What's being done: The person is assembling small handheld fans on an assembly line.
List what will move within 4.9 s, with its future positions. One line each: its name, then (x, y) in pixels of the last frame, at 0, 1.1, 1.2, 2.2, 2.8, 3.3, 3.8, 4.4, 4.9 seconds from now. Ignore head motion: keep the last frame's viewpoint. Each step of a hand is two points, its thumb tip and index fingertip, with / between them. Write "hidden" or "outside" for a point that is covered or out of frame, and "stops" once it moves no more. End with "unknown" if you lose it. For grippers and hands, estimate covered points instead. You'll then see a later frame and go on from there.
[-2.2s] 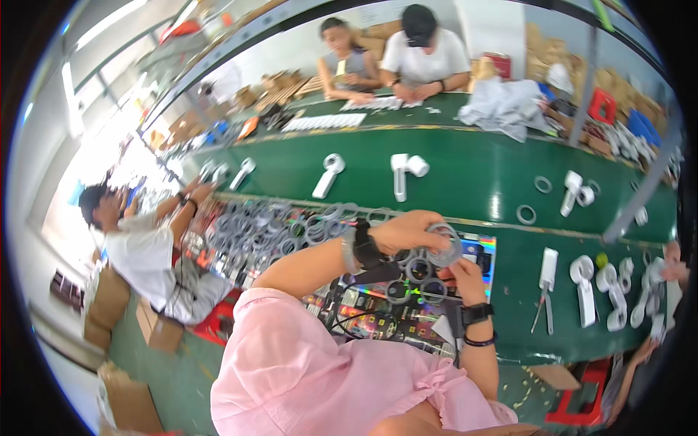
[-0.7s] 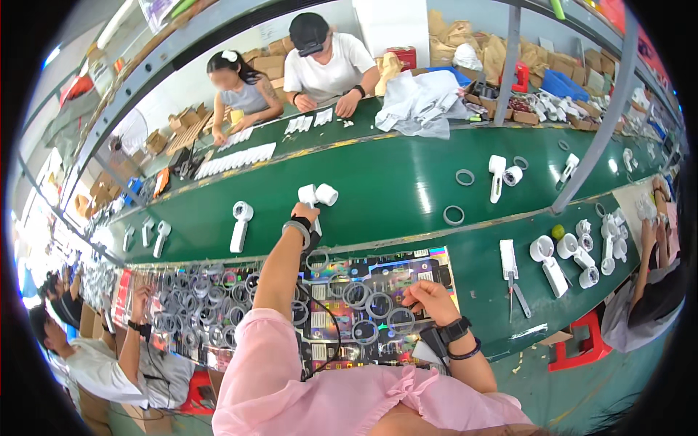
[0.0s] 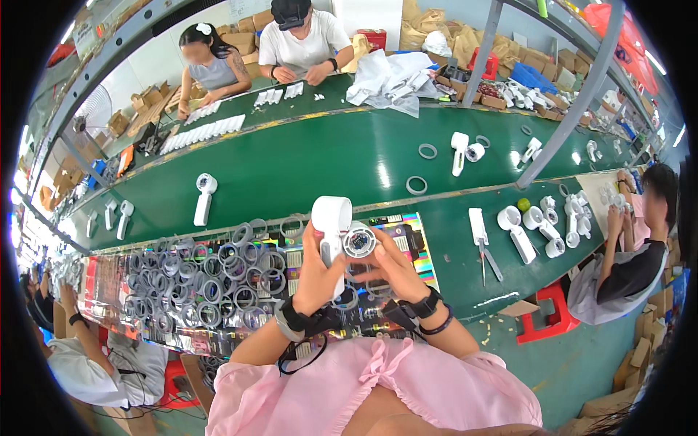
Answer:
white handheld fan: (334, 238) (359, 280) (359, 280) (363, 302) (362, 301) (365, 314) (367, 296) (361, 303) (357, 237)
left hand: (341, 255)/(316, 219) (368, 303)/(352, 264) (368, 304)/(352, 265) (370, 314)/(367, 287) (368, 310)/(375, 284) (367, 326)/(384, 299) (370, 305)/(382, 290) (367, 312)/(369, 290) (339, 246)/(354, 250)
right hand: (379, 245)/(369, 230) (374, 254)/(352, 241) (373, 257)/(351, 243) (367, 249)/(358, 262) (365, 273)/(363, 254) (371, 288)/(365, 272) (372, 241)/(355, 260) (348, 255)/(350, 269) (410, 202)/(396, 218)

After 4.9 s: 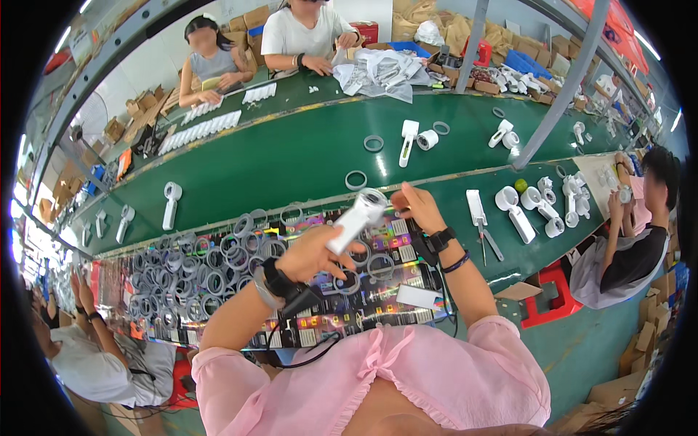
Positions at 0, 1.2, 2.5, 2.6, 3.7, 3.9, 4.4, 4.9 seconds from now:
white handheld fan: (357, 220) (249, 168) stops
gray plastic ring: (356, 180) hidden (278, 247) (278, 245) hidden hidden hidden hidden
gray plastic ring: (373, 143) (363, 146) (280, 247) (280, 245) hidden hidden hidden hidden
pile of gray plastic rings: (196, 275) (196, 275) (196, 275) (196, 275) (178, 284) (169, 288) stops
left hand: (339, 227)/(354, 231) (351, 163)/(361, 149) (267, 250)/(267, 235) (263, 250)/(261, 236) (255, 315)/(215, 285) (238, 315)/(196, 289) (208, 311)/(176, 291) (188, 317)/(172, 307)
right hand: (407, 184)/(395, 200) (414, 201)/(406, 212) (424, 196)/(415, 204) (425, 197)/(416, 205) (298, 250)/(273, 208) (275, 259)/(250, 217) (261, 277)/(233, 243) (254, 281)/(222, 259)

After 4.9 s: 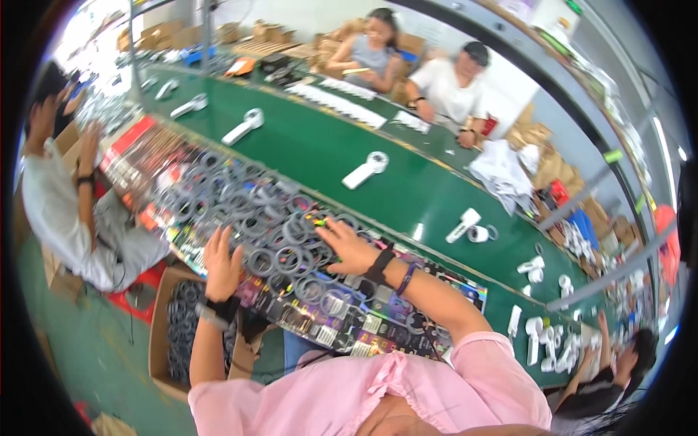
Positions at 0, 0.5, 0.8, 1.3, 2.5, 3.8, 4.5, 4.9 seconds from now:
white handheld fan: (465, 226) (465, 226) (465, 226) (465, 226) (465, 226) (465, 226) (410, 196) (446, 259)
small flat white box: (455, 360) (455, 360) (455, 360) hidden (514, 350) (519, 316) stops
pile of gray plastic rings: (251, 218) (274, 218) (274, 218) (280, 223) (302, 228) (291, 235) stops
left hand: (239, 250)/(228, 229) (323, 321)/(329, 296) (382, 330)/(396, 300) (348, 289)/(360, 262) (376, 293)/(391, 269) (400, 268)/(409, 246) (413, 204)/(405, 196) (466, 274)/(465, 273)
right hand: (331, 267)/(320, 228) (471, 311)/(469, 303) (444, 320)/(451, 299) (370, 297)/(381, 261) (495, 351)/(499, 347) (510, 322)/(524, 316) (449, 302)/(449, 295) (474, 287)/(480, 275)

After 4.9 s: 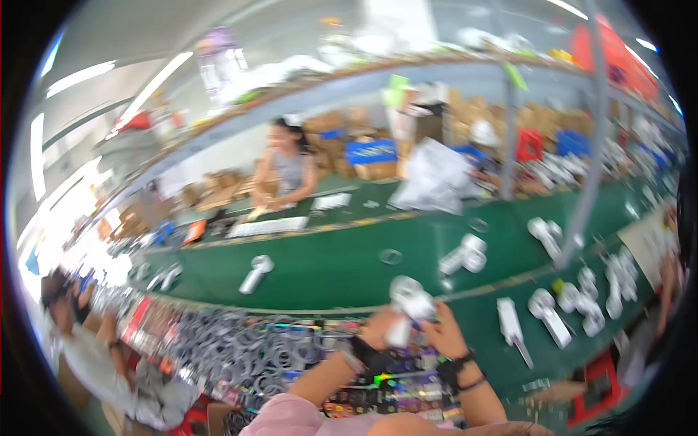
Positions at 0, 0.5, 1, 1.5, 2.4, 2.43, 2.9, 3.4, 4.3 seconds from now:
white handheld fan: (407, 307) (393, 340) (398, 340) (394, 342) (404, 344) (404, 344) (406, 343) (402, 341) (395, 345)
left hand: (408, 317)/(415, 315) (403, 342)/(400, 332) (406, 347)/(400, 336) (405, 347)/(398, 332) (416, 363)/(408, 337) (417, 363)/(406, 337) (417, 364)/(401, 338) (414, 363)/(396, 338) (409, 366)/(403, 344)
right hand: (423, 324)/(434, 306) (398, 354)/(407, 320) (401, 359)/(413, 321) (398, 358)/(404, 324) (420, 334)/(418, 320) (421, 334)/(419, 319) (424, 332)/(423, 317) (406, 347)/(416, 319) (406, 351)/(415, 322)

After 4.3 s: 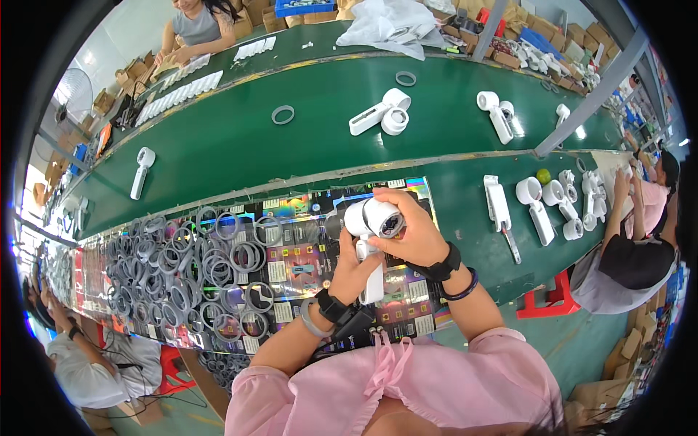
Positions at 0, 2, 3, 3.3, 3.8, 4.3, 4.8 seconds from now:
white handheld fan: (370, 240) (383, 248) (372, 258) (372, 262) (369, 274) (370, 260) (388, 242)
left hand: (378, 255)/(364, 224) (394, 272)/(373, 228) (376, 259)/(386, 246) (379, 265)/(385, 244) (382, 271)/(393, 255) (386, 269)/(376, 235) (400, 275)/(386, 245)
right hand: (376, 239)/(382, 195) (381, 225)/(383, 224) (388, 208)/(382, 220) (382, 221)/(376, 210) (375, 241)/(372, 224) (380, 226)/(373, 214) (401, 191)/(399, 191)

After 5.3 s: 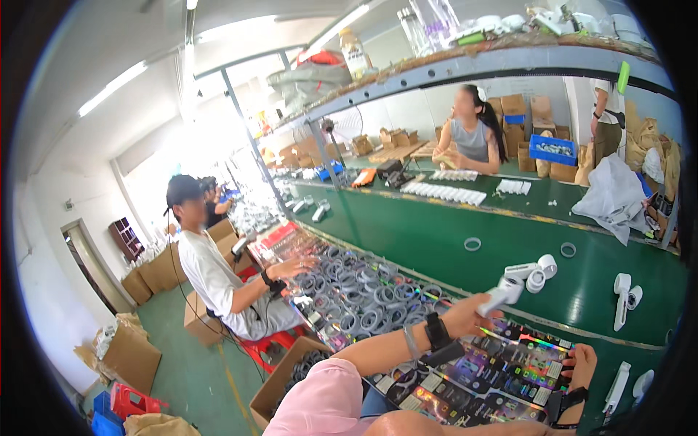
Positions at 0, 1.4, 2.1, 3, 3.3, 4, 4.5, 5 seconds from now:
white handheld fan: (501, 295) (406, 237) stops
gray plastic ring: (472, 244) hidden hidden (637, 346) (639, 351) (605, 313) hidden hidden
gray plastic ring: (567, 250) (567, 250) (570, 250) (644, 350) (643, 352) (610, 313) hidden hidden
left hand: (488, 296)/(498, 301) (462, 247)/(461, 244) (551, 258)/(553, 254) (635, 340)/(640, 339) (638, 343)/(648, 340) (602, 312)/(606, 300) (376, 258)/(368, 261) (324, 288)/(328, 279)
right hand: (580, 346)/(577, 348) (578, 356)/(572, 358) (575, 356)/(569, 358) (572, 349)/(567, 351) (565, 351)/(562, 353) (577, 353)/(573, 353) (584, 350)/(580, 351) (587, 350)/(582, 352)

